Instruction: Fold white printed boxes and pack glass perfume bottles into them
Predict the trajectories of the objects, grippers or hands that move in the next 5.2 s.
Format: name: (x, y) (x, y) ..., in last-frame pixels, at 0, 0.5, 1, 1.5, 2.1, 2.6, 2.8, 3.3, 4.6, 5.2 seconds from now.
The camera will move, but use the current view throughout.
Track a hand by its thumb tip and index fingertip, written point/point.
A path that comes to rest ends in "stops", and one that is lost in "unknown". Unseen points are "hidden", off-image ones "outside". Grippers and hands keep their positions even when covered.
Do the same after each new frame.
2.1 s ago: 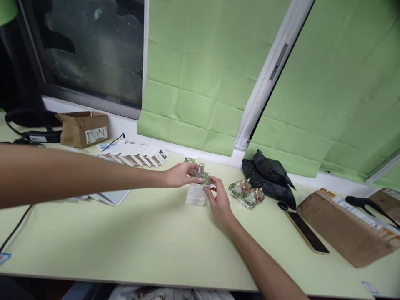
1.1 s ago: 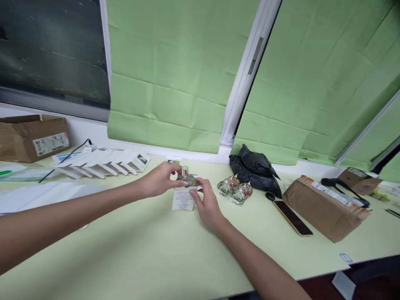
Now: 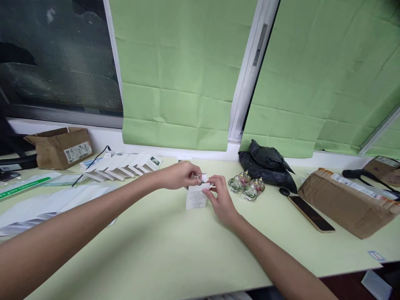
left hand: (202, 183)/(200, 184) (199, 186)/(201, 186) (197, 189)/(200, 186) (197, 176)/(199, 179) (188, 197)/(185, 181) (187, 195)/(184, 182) (186, 195)/(185, 182) (187, 198)/(192, 188) (189, 192)/(189, 186) (200, 208)/(200, 186)
right hand: (207, 189)/(205, 183) (207, 190)/(204, 189) (207, 191)/(205, 191) (208, 191)/(205, 189) (209, 191)/(205, 185) (208, 193)/(201, 187) (207, 194)/(201, 187) (204, 194)/(202, 188) (206, 191)/(201, 187) (201, 198)/(200, 190)

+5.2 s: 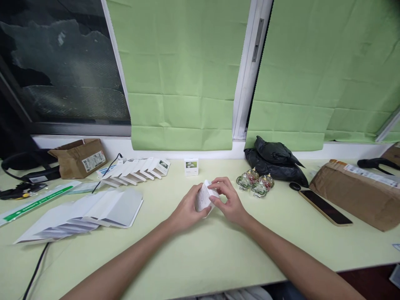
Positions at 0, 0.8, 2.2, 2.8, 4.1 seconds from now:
left hand: (211, 206)/(209, 186) (213, 207)/(210, 190) (205, 204)/(204, 183) (201, 200)/(201, 190) (199, 194)/(200, 188)

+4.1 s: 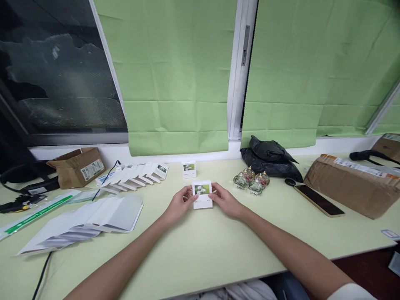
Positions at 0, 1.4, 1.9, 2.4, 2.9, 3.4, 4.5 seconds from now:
white printed box: (202, 194) (203, 195) (203, 194) (203, 193) (213, 184) (216, 181) (204, 168)
left hand: (198, 195)/(198, 189) (197, 199)/(197, 190) (198, 203)/(197, 193) (198, 202)/(194, 197) (192, 194)/(192, 196) (190, 194)/(190, 194) (188, 175)/(186, 172)
right hand: (209, 195)/(205, 187) (211, 204)/(210, 198) (211, 205)/(208, 198) (211, 198)/(208, 187) (220, 188)/(218, 177) (221, 186)/(221, 178) (209, 172)/(208, 165)

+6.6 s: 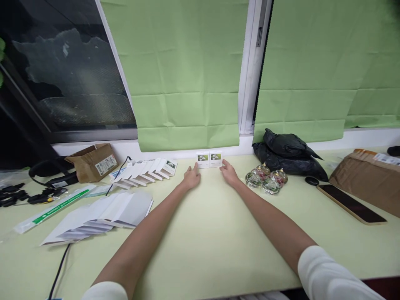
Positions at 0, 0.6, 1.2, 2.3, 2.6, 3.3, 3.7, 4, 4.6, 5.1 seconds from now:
flat white printed box: (169, 167) (169, 167) (169, 167) (169, 167) (169, 167) (169, 168) (177, 172) (202, 180) (211, 187) (211, 186)
left hand: (200, 175)/(197, 163) (200, 174)/(198, 166) (200, 187)/(201, 181) (200, 189)/(200, 183) (188, 181)/(187, 181) (164, 185)/(170, 174) (181, 184)/(185, 182) (207, 195)/(210, 191) (198, 188)/(201, 183) (199, 191)/(206, 186)
right hand: (221, 168)/(221, 158) (221, 168)/(222, 160) (222, 184)/(220, 178) (223, 188)/(219, 184) stops

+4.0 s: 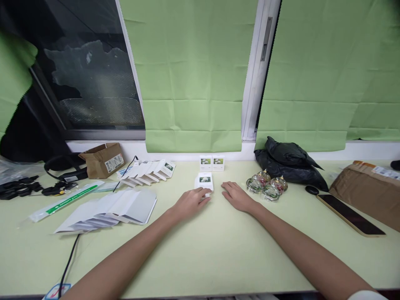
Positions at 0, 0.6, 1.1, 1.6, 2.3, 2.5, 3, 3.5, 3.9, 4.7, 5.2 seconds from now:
flat white printed box: (204, 182) (213, 189) stops
left hand: (209, 197)/(212, 194) (200, 190)/(204, 186) (201, 193)/(207, 188) (202, 194)/(207, 186) (201, 191)/(201, 192) stops

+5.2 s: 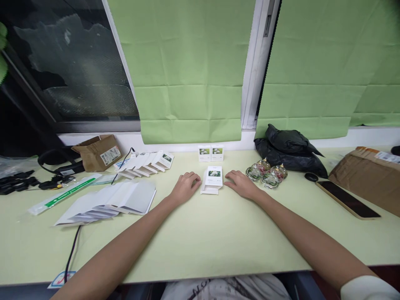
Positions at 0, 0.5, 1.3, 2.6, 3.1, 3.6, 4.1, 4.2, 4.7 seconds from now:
left hand: (200, 181)/(200, 183) (200, 181)/(200, 183) (200, 181)/(208, 175) (206, 175)/(200, 181) (204, 174)/(203, 180) (206, 176)/(204, 183) (206, 177)/(209, 180) (207, 177)/(210, 180) (205, 175)/(206, 181)
right hand: (225, 182)/(225, 180) (225, 183)/(225, 180) (225, 177)/(222, 177) (220, 179)/(217, 174) (222, 176)/(217, 177) (221, 177)/(219, 179) (220, 181)/(218, 180) (220, 181)/(218, 180) (221, 178)/(221, 180)

